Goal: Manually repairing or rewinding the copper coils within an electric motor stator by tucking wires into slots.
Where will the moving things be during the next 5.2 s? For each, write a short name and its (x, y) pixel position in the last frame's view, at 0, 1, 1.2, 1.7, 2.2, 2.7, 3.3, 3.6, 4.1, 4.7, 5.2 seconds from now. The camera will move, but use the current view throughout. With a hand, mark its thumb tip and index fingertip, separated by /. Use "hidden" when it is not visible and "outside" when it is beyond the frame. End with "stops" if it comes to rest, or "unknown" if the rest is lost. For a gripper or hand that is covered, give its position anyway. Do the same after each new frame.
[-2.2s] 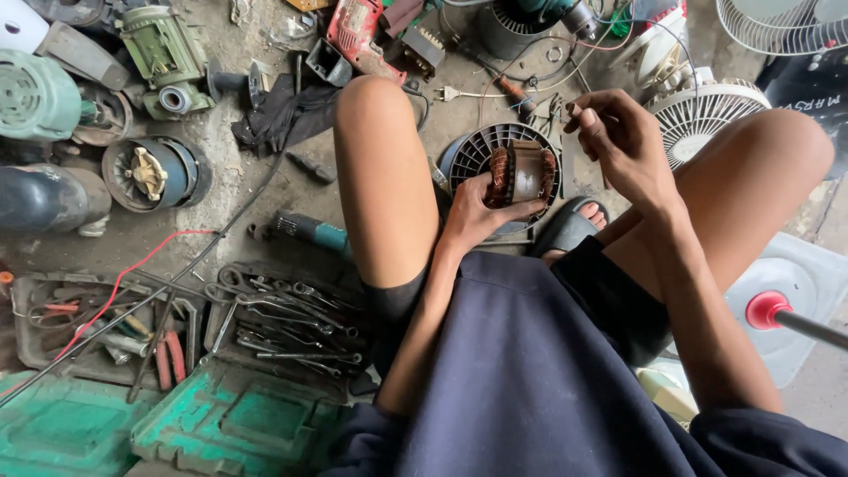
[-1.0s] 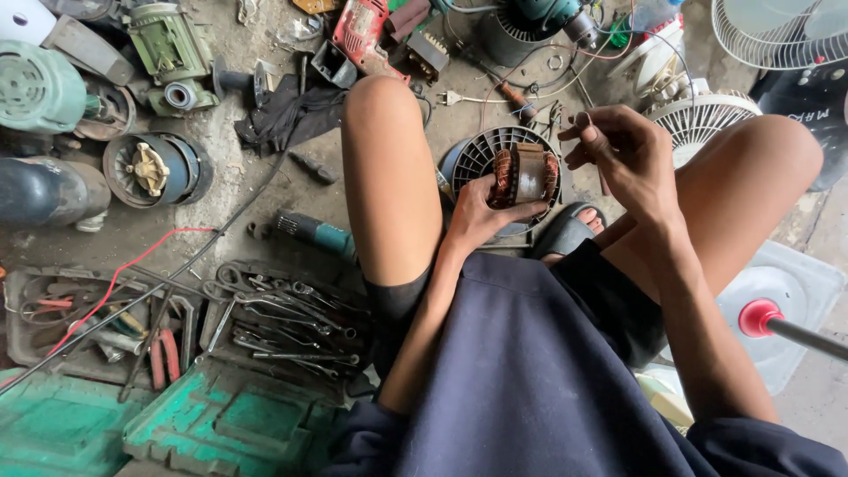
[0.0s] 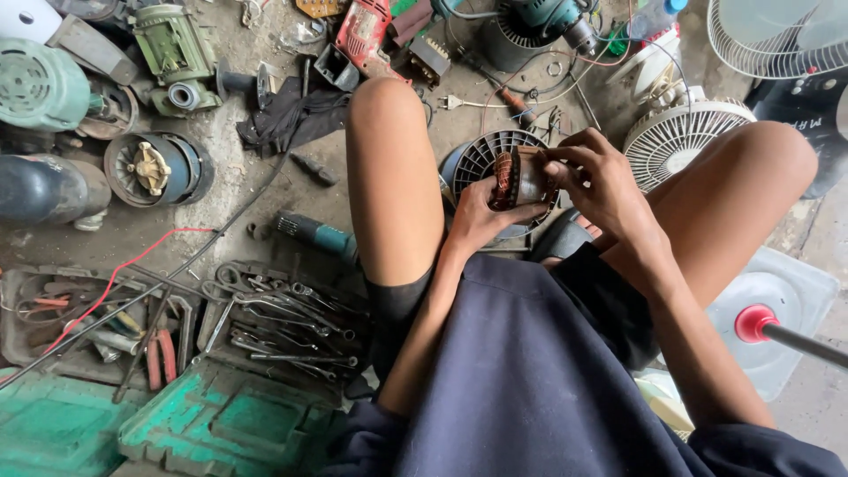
small piece of brown sandpaper: (546, 159) (526, 152) (534, 187) (531, 148) (548, 153) (540, 147) (553, 146) (552, 150) (535, 154) (535, 142) (537, 182)
left hand: (549, 205)/(508, 207) (521, 199)/(507, 201) (522, 204)/(506, 206) (528, 197)/(509, 201) (542, 201)/(519, 201) (541, 204)/(518, 201) (551, 202)/(512, 205) (551, 202)/(509, 206) (538, 199)/(515, 203) (529, 202)/(510, 203) (526, 210)/(507, 210)
right hand: (548, 169)/(548, 154) (539, 183)/(527, 160) (542, 214)/(529, 183) (546, 161)/(531, 153) (550, 160)/(553, 144) (542, 156)/(551, 144) (556, 150)/(569, 150) (552, 159)/(570, 154) (534, 160)/(557, 158) (529, 143)/(556, 154) (520, 182)/(542, 182)

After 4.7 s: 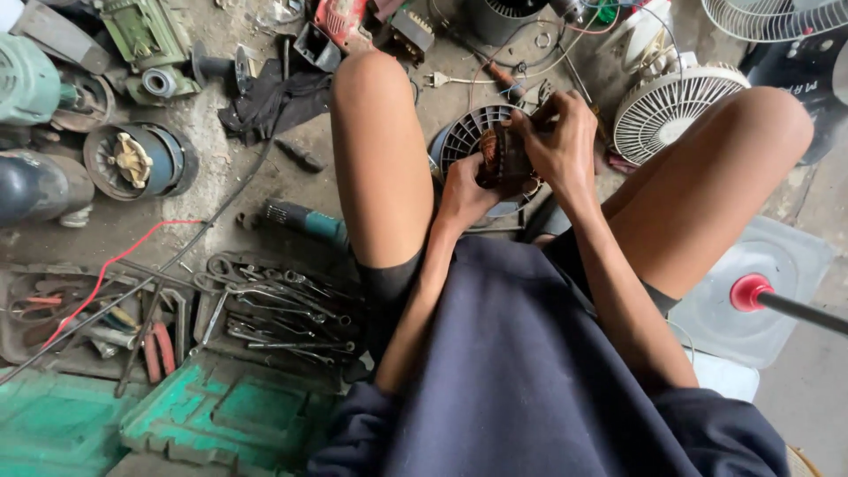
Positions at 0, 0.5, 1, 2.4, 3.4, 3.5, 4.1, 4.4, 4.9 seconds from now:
small piece of brown sandpaper: (521, 122) (523, 163) (525, 112) (525, 109) (531, 111) (532, 128) (532, 122) (528, 117) (524, 155)
left hand: (516, 183)/(498, 185) (514, 192)/(494, 192) (539, 191)/(508, 183) (520, 188)/(500, 171) (524, 190)/(502, 181) (519, 187)/(500, 178) (511, 185)/(492, 180) (504, 181)/(492, 171) (503, 181)/(492, 174)
right hand: (514, 123)/(542, 133) (506, 164)/(529, 162) (499, 122)/(523, 121) (511, 116)/(530, 122) (519, 108)/(537, 119) (520, 126)/(540, 136) (518, 120)/(541, 135) (515, 114)/(544, 127) (505, 143)/(535, 154)

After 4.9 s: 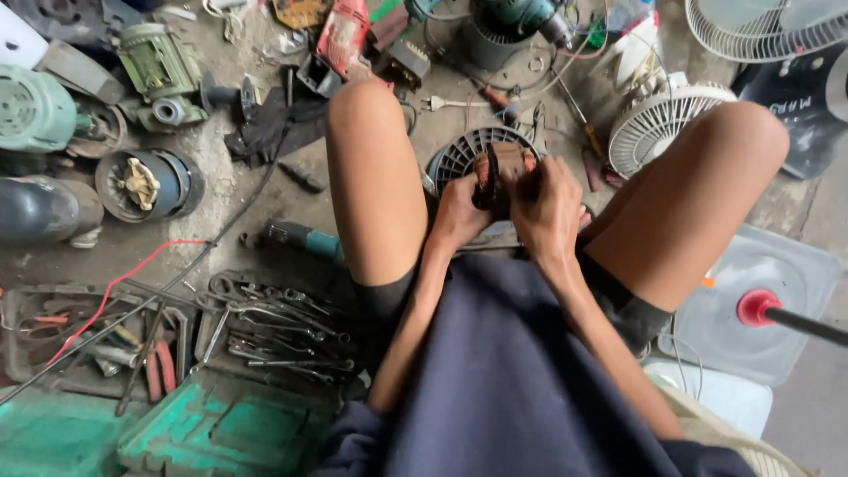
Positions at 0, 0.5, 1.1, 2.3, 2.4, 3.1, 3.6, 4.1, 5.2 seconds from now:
small piece of brown sandpaper: (522, 183) (525, 173) (524, 186) (566, 150) (558, 154) (556, 165) (565, 162) (557, 154) (523, 145)
left hand: (504, 207)/(493, 200) (505, 206)/(493, 200) (500, 211)/(491, 203) (527, 195)/(486, 201) (525, 184)/(487, 196) (516, 171)/(484, 196) (537, 136)/(490, 176) (503, 126)/(479, 168) (500, 189)/(496, 179)
right hand: (503, 172)/(532, 182) (508, 162)/(535, 172) (507, 170)/(535, 181) (552, 147)/(559, 157) (548, 152)/(556, 159) (543, 168)/(551, 166) (556, 165)/(565, 165) (547, 156)/(558, 160) (502, 141)/(528, 145)

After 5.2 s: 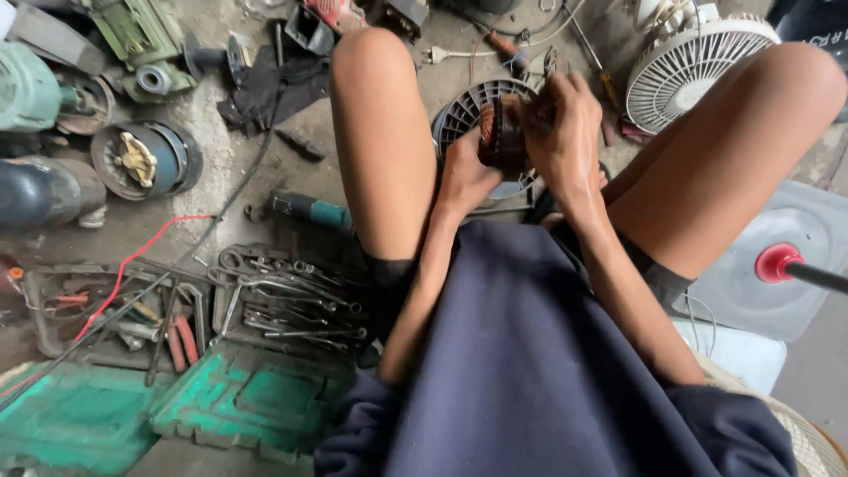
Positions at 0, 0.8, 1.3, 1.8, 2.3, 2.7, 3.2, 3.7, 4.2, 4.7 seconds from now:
motor stator with copper coils: (510, 133) (505, 125) (498, 126) (508, 150) (505, 164) (507, 158) (501, 162) (504, 147) (505, 153) (508, 159)
small piece of brown sandpaper: (535, 114) (529, 119) (522, 104) (530, 105) (530, 134) (529, 103) (524, 128) (525, 101) (523, 103) (526, 117)
left hand: (509, 162)/(505, 152) (513, 154)/(503, 147) (501, 156)/(489, 151) (518, 181)/(501, 166) (524, 186)/(508, 165) (523, 187)/(506, 169) (530, 190)/(508, 169) (535, 187)/(510, 161) (535, 190)/(510, 169) (543, 195)/(512, 175)
right hand: (512, 110)/(541, 115) (509, 115)/(537, 121) (502, 102)/(528, 107) (510, 112)/(529, 116) (510, 131)/(526, 133) (507, 113)/(525, 119) (506, 119)/(529, 126) (507, 107)/(527, 111) (507, 112)/(525, 119) (511, 119)/(531, 123)

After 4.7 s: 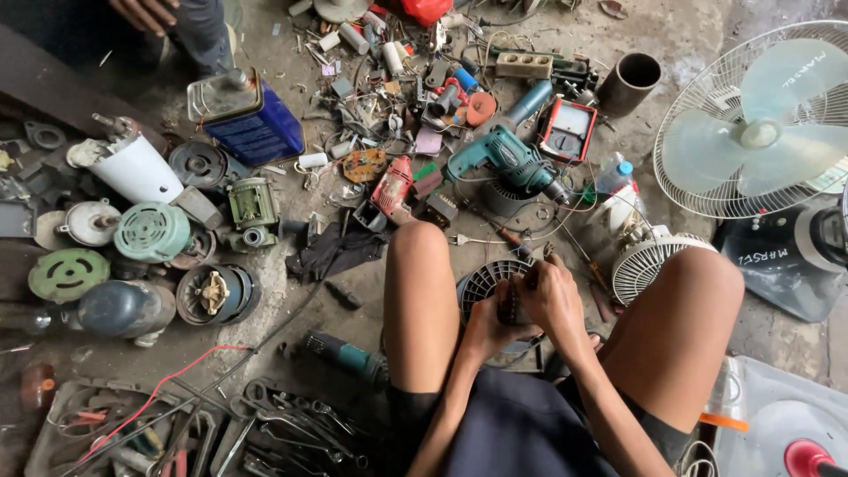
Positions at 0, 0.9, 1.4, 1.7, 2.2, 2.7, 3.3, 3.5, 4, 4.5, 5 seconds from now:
small piece of brown sandpaper: (527, 277) (526, 279) (525, 276) (528, 261) (547, 271) (536, 277) (536, 273) (532, 269) (534, 265) (534, 276) (524, 255)
left hand: (543, 326)/(519, 313) (552, 335)/(515, 320) (550, 332)/(519, 314) (549, 326)/(521, 308) (545, 309)/(518, 317) (522, 267)/(501, 305) (517, 267)/(502, 304) (523, 275)/(510, 304) (520, 307)/(520, 306) (522, 307)/(521, 306) (529, 317)/(521, 304)
right hand: (516, 277)/(531, 282) (518, 278)/(534, 280) (515, 281)/(526, 280) (516, 272)/(528, 270) (540, 274)/(550, 273) (526, 283)/(539, 282) (522, 276)/(537, 274) (520, 271)/(537, 269) (525, 270)/(539, 267) (527, 281)/(537, 278) (519, 267)/(528, 263)

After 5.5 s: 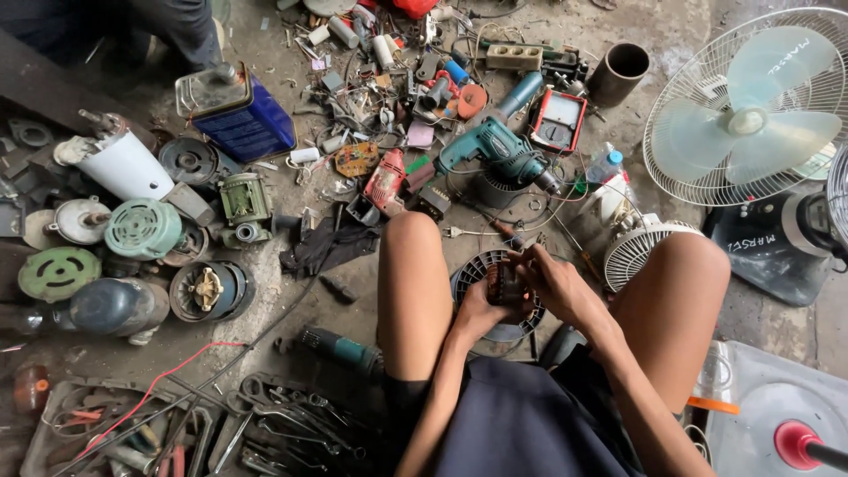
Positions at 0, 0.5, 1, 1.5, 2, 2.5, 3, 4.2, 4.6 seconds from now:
motor stator with copper coils: (509, 286) (504, 280) (508, 280) (510, 284) (508, 285) (502, 290) (502, 285) (517, 268) (517, 256)
small piece of brown sandpaper: (518, 261) (515, 276) hidden hidden hidden hidden hidden (640, 339) (560, 251)
left hand: (527, 305)/(515, 295) (523, 303)/(514, 298) (508, 315)/(505, 281) (492, 322)/(497, 274) (511, 318)/(504, 287) (502, 294)/(498, 301) (509, 298)/(509, 300) (520, 284)/(521, 275) (530, 268)/(514, 274)
right hand: (524, 274)/(523, 262) (528, 307)/(521, 284) (522, 340)/(513, 297) (522, 361)/(506, 323) (527, 321)/(518, 301) (515, 302)/(514, 273) (527, 304)/(524, 275) (631, 298)/(612, 312) (545, 248)/(556, 248)

